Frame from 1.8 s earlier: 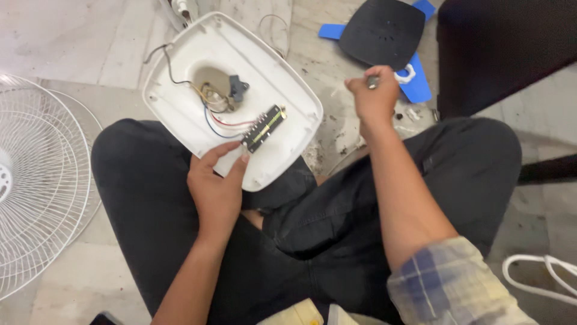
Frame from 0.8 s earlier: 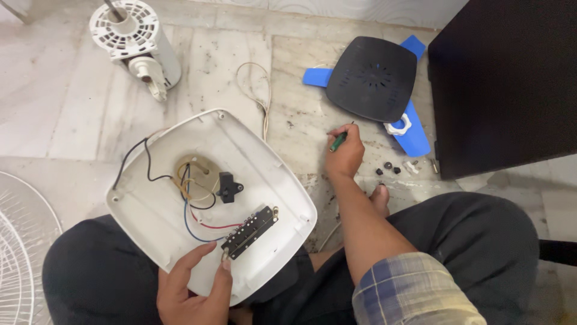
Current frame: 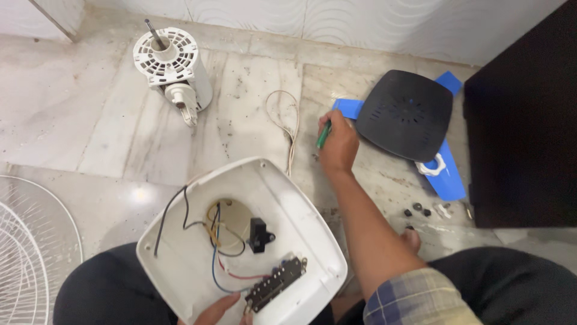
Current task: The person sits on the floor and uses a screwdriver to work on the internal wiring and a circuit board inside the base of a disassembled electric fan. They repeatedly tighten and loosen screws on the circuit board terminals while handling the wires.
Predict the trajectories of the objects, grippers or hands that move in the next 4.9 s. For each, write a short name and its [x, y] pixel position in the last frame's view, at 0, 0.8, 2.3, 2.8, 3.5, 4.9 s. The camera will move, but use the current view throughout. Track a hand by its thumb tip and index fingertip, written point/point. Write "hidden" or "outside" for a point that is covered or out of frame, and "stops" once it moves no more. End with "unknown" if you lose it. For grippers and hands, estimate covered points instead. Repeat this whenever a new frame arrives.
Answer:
white plastic fan base: [242, 248] [239, 256] [240, 323] outside stops
green-handled screwdriver: [324, 135] [342, 132] [351, 281] [344, 297] [329, 297] [317, 296]
black switch board with wires: [275, 283] [271, 278] outside [277, 316] [269, 308] [274, 301]
left hand: [240, 298]/[233, 285] [240, 309]/[227, 290] outside/[216, 324] [300, 317]/[295, 296] [294, 304]/[286, 288] [290, 295]/[287, 283]
right hand: [326, 126]/[324, 124] [329, 135]/[333, 126] [329, 284]/[329, 278] [323, 299]/[321, 289] [317, 307]/[320, 290] [298, 304]/[309, 290]

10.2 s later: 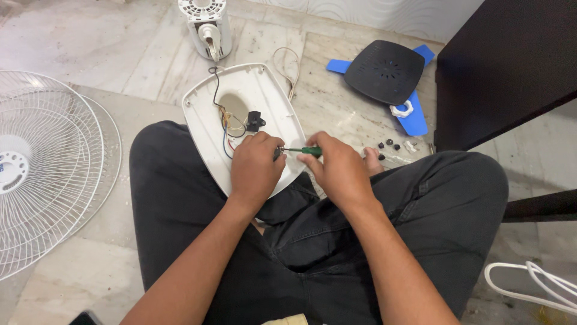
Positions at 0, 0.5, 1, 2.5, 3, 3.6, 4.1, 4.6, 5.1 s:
white plastic fan base: [244, 127] [244, 127] [244, 127] [244, 127] [244, 127] [259, 124] stops
green-handled screwdriver: [307, 150] [313, 142] [347, 71] [321, 79] [367, 64] [261, 146] [267, 143] [257, 143] [257, 148]
black switch board with wires: [276, 153] [274, 151] [268, 153] [272, 133] [265, 145] [273, 151] stops
left hand: [283, 156]/[282, 146] [283, 156]/[281, 145] [276, 154]/[273, 143] [253, 137]/[252, 132] [242, 139]/[239, 137] [238, 173]/[247, 151] [246, 172]/[244, 159] [245, 173]/[240, 158] [246, 172]/[242, 163]
right hand: [303, 157]/[313, 146] [310, 145]/[314, 138] [334, 86]/[338, 66] [324, 96]/[317, 86] [355, 83]/[359, 64] [254, 168]/[252, 154] [254, 169]/[255, 152] [253, 169]/[246, 151] [258, 171]/[250, 153]

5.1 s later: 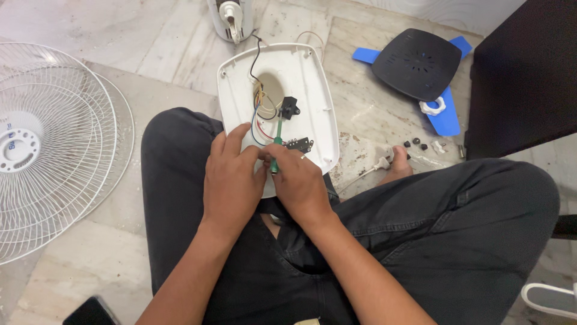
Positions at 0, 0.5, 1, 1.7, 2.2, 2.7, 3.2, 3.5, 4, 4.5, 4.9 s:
green-handled screwdriver: [278, 142] [283, 154] [282, 162] [301, 170] [295, 172] [296, 180] [300, 173] [296, 175] [294, 175] [289, 174] [288, 173]
right hand: [277, 166]/[270, 146] [279, 168]/[278, 156] [275, 171]/[273, 163] [297, 167]/[297, 160] [289, 170]/[292, 164] [291, 182]/[293, 172] [297, 176]/[301, 167] [295, 177]/[299, 169] [289, 177]/[301, 171] [282, 180]/[296, 174] [291, 185]/[292, 168]

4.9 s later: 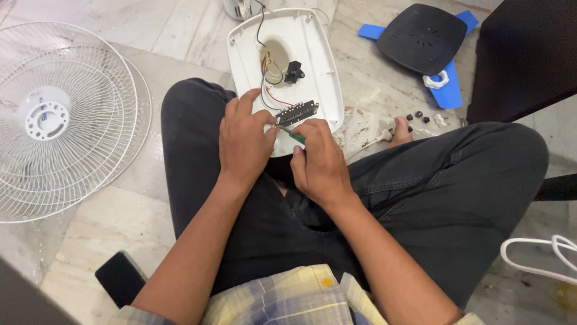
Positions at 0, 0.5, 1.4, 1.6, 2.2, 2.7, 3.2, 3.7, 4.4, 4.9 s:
right hand: [298, 147]/[298, 130] [300, 140]/[302, 125] [296, 138]/[300, 129] [293, 138]/[302, 129] [300, 140]/[299, 130] [298, 138]/[301, 133] [298, 138]/[301, 132] [296, 141]/[298, 134] [280, 134]/[287, 129] [286, 138]/[292, 124]

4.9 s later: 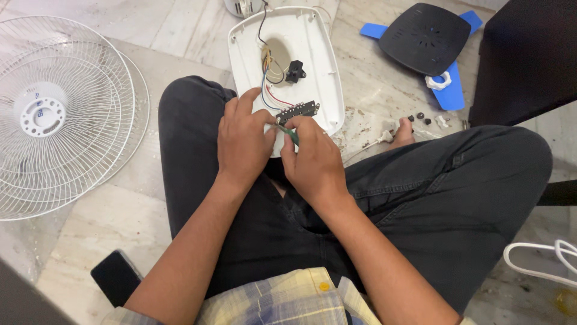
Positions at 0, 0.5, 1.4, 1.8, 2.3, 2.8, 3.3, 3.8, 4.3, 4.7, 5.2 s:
right hand: [286, 137]/[292, 124] [294, 140]/[297, 126] [287, 134]/[297, 129] [294, 141]/[301, 131] [290, 139]/[297, 126] [287, 136]/[302, 138] [287, 139]/[300, 137] [284, 144]/[291, 136] [294, 138]/[304, 119] [288, 137]/[302, 136] [296, 139]/[302, 130]

